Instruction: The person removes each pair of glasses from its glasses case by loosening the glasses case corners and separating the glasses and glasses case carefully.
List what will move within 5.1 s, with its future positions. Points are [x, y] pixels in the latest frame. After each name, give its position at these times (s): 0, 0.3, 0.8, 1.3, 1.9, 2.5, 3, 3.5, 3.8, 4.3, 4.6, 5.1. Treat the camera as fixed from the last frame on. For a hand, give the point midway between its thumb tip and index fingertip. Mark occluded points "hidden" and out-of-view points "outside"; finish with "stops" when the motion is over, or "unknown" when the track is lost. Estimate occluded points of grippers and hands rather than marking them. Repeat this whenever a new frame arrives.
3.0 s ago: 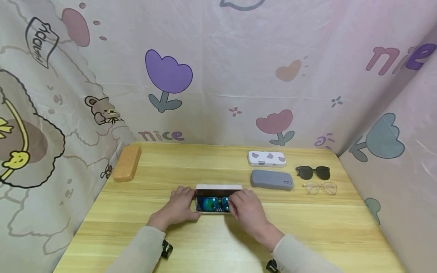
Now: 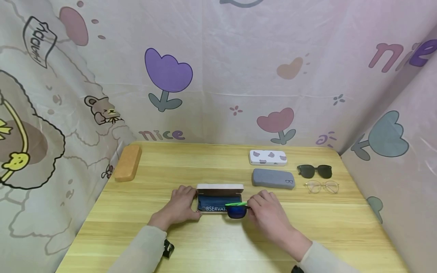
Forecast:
green-armed mirrored sunglasses: [247, 210] [266, 208] [288, 204] [306, 202] [328, 201] stops
right hand: [247, 210] [265, 210] [287, 205] [305, 202] [328, 201] [325, 194] [270, 186] [233, 189] [230, 188] [230, 191] [230, 194] [230, 196]

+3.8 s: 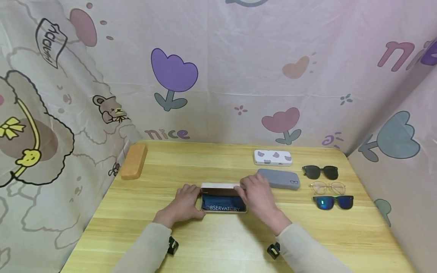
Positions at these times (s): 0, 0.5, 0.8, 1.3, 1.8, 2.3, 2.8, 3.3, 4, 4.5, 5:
left hand: [199, 205] [199, 204] [199, 204] [199, 205] [199, 206] [199, 205] [199, 205] [199, 205] [200, 205] [200, 202] [207, 219]
right hand: [234, 188] [234, 191] [234, 194] [234, 195] [234, 195] [234, 196] [234, 198] [234, 201] [236, 210] [235, 216] [232, 220]

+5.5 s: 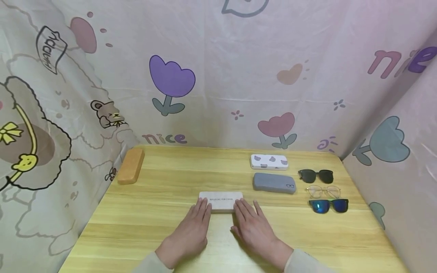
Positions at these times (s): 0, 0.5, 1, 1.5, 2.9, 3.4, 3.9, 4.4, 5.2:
white glasses case with lettering: [221, 202] [224, 186] [226, 173] [228, 165] stops
orange glasses case: [131, 166] [131, 166] [131, 166] [131, 166] [131, 166] [132, 162] [140, 164] [153, 173] [188, 188]
left hand: [203, 221] [208, 201] [209, 187] [212, 177] [147, 164] [134, 169] [142, 174] [154, 184] [182, 207]
right hand: [229, 218] [232, 199] [233, 185] [233, 174] [227, 175] [228, 174] [226, 174] [213, 182] [209, 190]

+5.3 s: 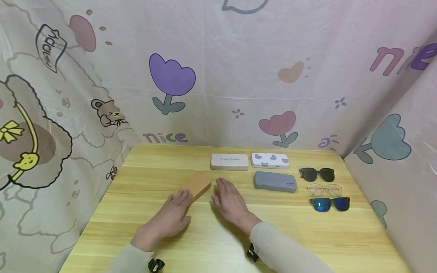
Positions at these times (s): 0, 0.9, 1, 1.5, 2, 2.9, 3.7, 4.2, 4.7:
orange glasses case: [193, 190] [215, 203] [216, 203] [220, 212] stops
left hand: [186, 207] [196, 207] [196, 207] [201, 215] stops
right hand: [211, 189] [223, 208] [225, 208] [231, 215] [229, 218] [228, 216] stops

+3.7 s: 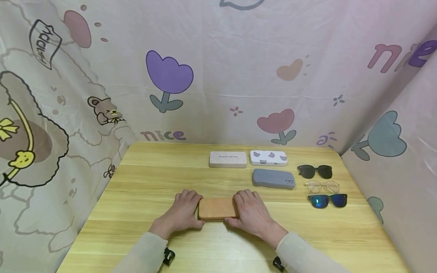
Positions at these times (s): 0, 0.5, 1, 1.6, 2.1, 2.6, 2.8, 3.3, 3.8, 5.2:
blue-armed mirrored sunglasses: hidden hidden hidden [222, 210] [222, 210] [222, 210] [222, 210] [221, 210] [220, 210] [250, 214]
right hand: [227, 213] [226, 212] [226, 212] [227, 198] [228, 196] [233, 194] [234, 199] [218, 209] [220, 210] [250, 214]

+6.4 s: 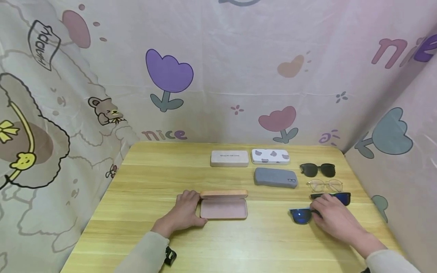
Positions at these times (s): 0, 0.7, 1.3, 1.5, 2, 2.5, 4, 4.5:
blue-armed mirrored sunglasses: [311, 215] [338, 217] stops
right hand: [310, 215] [338, 217] [310, 202] [285, 196] [242, 189] [231, 195] [231, 202] [231, 205]

